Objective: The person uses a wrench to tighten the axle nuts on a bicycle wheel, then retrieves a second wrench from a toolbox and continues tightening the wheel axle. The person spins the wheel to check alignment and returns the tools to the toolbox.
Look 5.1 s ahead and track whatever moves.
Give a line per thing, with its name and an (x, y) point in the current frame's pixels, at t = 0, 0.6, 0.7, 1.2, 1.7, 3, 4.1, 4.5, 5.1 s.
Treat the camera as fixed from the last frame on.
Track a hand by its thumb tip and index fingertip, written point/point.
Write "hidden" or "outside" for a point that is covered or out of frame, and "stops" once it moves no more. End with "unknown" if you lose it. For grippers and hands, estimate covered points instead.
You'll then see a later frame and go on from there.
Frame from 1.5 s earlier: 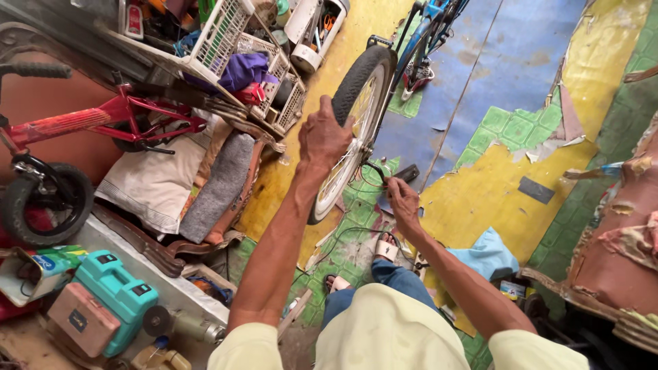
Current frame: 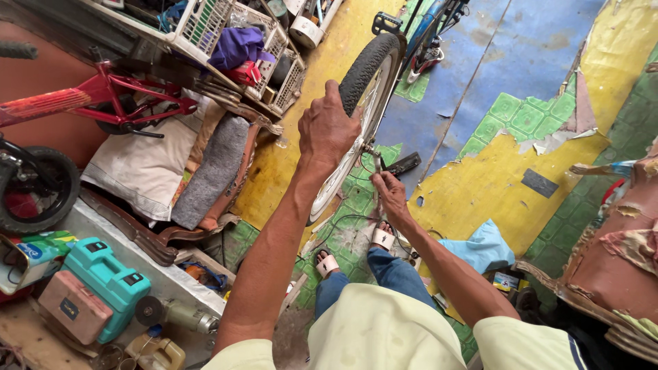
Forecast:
silver ring wrench: (379, 177) (402, 174) (406, 169) (383, 153) (380, 152) hidden hidden (392, 150) (409, 156)
blue bicycle's wheel with black tire: (357, 128) (359, 125) (358, 125) (365, 125) (365, 119) (368, 115) (370, 117) (369, 117) (359, 128)
left hand: (359, 110)/(338, 95) (362, 106)/(339, 94) (362, 105)/(340, 90) (376, 108)/(353, 94) (383, 115)/(361, 95) (387, 108)/(366, 94) (386, 109)/(365, 93) (386, 110)/(365, 96) (355, 83)/(354, 98)
right hand: (371, 168)/(365, 172) (397, 189)/(399, 175) (399, 188)/(410, 168) (374, 164)/(371, 160) (376, 158)/(376, 152) (380, 156)/(376, 160) (365, 156)/(371, 159) (380, 160)/(380, 155) (406, 170)/(398, 172)

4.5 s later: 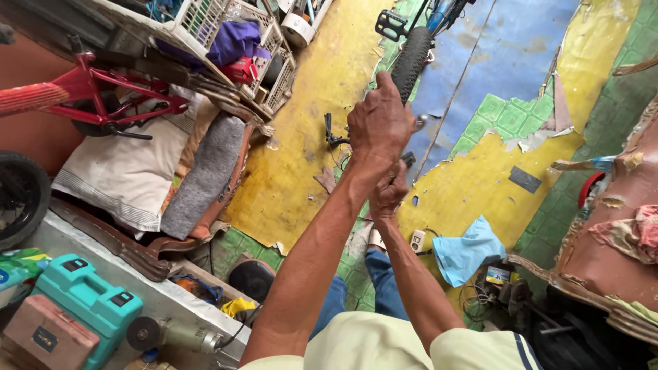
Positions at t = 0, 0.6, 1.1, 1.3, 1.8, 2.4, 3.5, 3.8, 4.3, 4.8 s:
silver ring wrench: (405, 149) (424, 156) (421, 39) (431, 30) (441, 33) (450, 27) (436, 37) (436, 39) (442, 36) (452, 40)
blue bicycle's wheel with black tire: (391, 113) (379, 124) (379, 127) (379, 125) (389, 127) (392, 128) (385, 134) (383, 135) (382, 138) (379, 124)
left hand: (409, 106)/(388, 90) (382, 75)/(371, 93) (259, 153)/(269, 130) (325, 158)/(319, 130) (348, 125)/(348, 126) (367, 123)/(366, 119) (364, 83)/(369, 117) (364, 86)/(368, 119) (367, 118)/(365, 118) (351, 100)/(342, 98)
right hand: (393, 160)/(391, 155) (420, 171)/(411, 172) (424, 47)/(431, 48) (431, 45)/(431, 49) (436, 42)/(435, 51) (444, 39)/(439, 47) (434, 47)/(426, 48) (435, 50)/(428, 49) (438, 51)/(429, 48) (447, 35)/(447, 41)

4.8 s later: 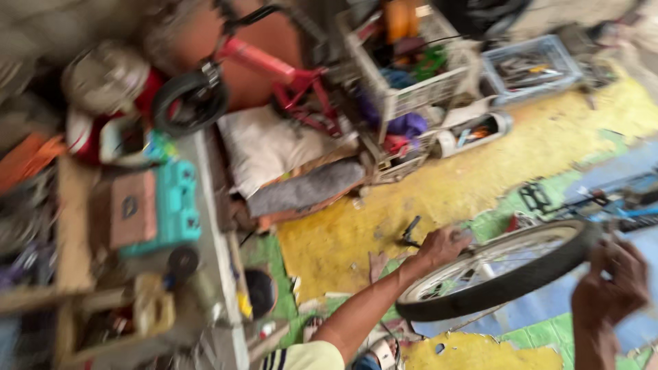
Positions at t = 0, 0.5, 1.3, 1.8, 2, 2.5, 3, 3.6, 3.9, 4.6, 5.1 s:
silver ring wrench: (609, 257) (411, 257) (458, 275) (461, 276) (461, 276) (458, 277) (460, 275) (455, 274) (493, 340) (463, 329) (467, 318)
blue bicycle's wheel with black tire: (493, 269) (506, 270) (513, 264) (516, 263) (516, 264) (516, 263) (519, 264) (516, 263) (508, 272) (514, 279) (511, 268)
left hand: (482, 235)/(469, 226) (420, 263)/(426, 291) (474, 300)/(455, 282) (476, 299)/(456, 282) (477, 299)/(455, 284) (469, 298)/(451, 283) (475, 298)/(454, 283) (468, 301)/(443, 287) (489, 351)/(484, 346) (517, 305)/(532, 287) (521, 273)/(506, 241)
right hand: (607, 250)/(603, 254) (438, 322)/(433, 319) (499, 272)/(486, 280) (495, 275)/(479, 284) (494, 278)/(479, 284) (489, 282)/(474, 286) (483, 282)/(481, 298) (481, 283)/(480, 297) (502, 344)/(488, 336) (485, 299)/(476, 288) (481, 293)/(473, 292)

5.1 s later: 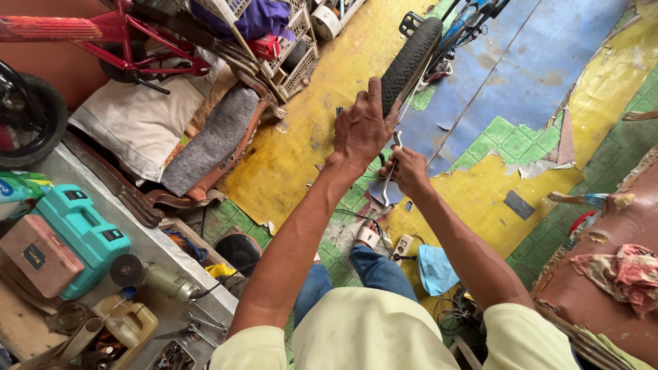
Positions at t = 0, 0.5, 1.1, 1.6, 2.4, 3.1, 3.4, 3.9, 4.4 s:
silver ring wrench: (392, 170) (387, 170) (393, 161) (398, 148) (423, 145) (410, 171) (407, 166) (407, 162) (413, 166)
left hand: (398, 103)/(375, 80) (403, 101)/(381, 82) (402, 103)/(378, 79) (402, 101)/(380, 81) (411, 95)/(390, 76) (413, 95)/(390, 73) (410, 97)/(389, 74) stops
right hand: (392, 142)/(387, 145) (380, 159)/(381, 170) (384, 147)/(380, 151) (394, 133)/(391, 132) (444, 142)/(431, 139) (407, 159)/(395, 158) (408, 149)/(401, 151) (402, 141)/(398, 146) (411, 148)/(409, 146)

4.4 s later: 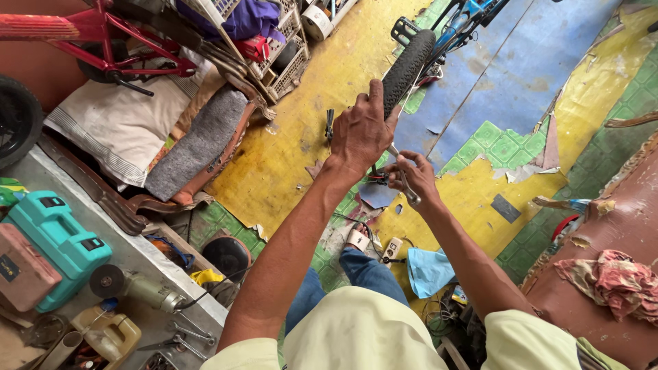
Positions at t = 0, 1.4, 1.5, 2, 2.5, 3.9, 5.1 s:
silver ring wrench: (403, 175) (433, 115) (425, 113) (432, 129) (432, 117) (399, 187) (389, 162)
right hand: (401, 157)/(399, 154) (414, 145)/(410, 145) (415, 145)/(414, 145) (412, 154)/(408, 150) (405, 150)/(404, 147) (401, 154)/(397, 167) (386, 125)/(380, 138)

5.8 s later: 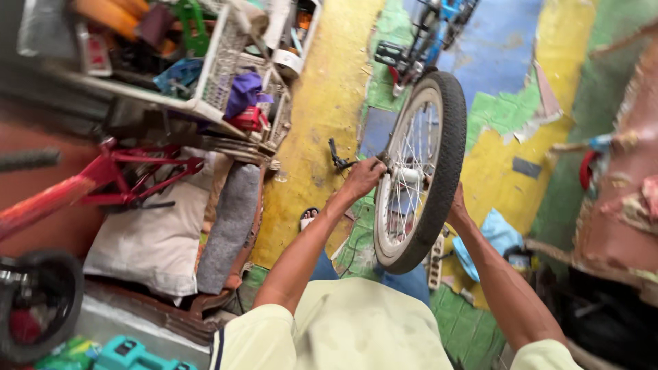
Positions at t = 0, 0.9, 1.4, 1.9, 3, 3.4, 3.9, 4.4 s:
silver ring wrench: hidden hidden (489, 216) (376, 213) (368, 207) (371, 211) (366, 203) (361, 212)
left hand: (389, 160)/(387, 162) (390, 165)/(388, 170) (392, 166)/(391, 164) (387, 158)/(394, 166) (392, 168)/(392, 169) (393, 169)/(393, 171) (388, 178)/(394, 163) (386, 175)/(391, 171)
right hand: (426, 173)/(424, 180) (432, 172)/(427, 170) (492, 190)/(489, 182) (372, 211)/(374, 196) (360, 205)/(359, 195) (366, 213)/(365, 204) (361, 197)/(361, 195) (354, 218)/(355, 210)

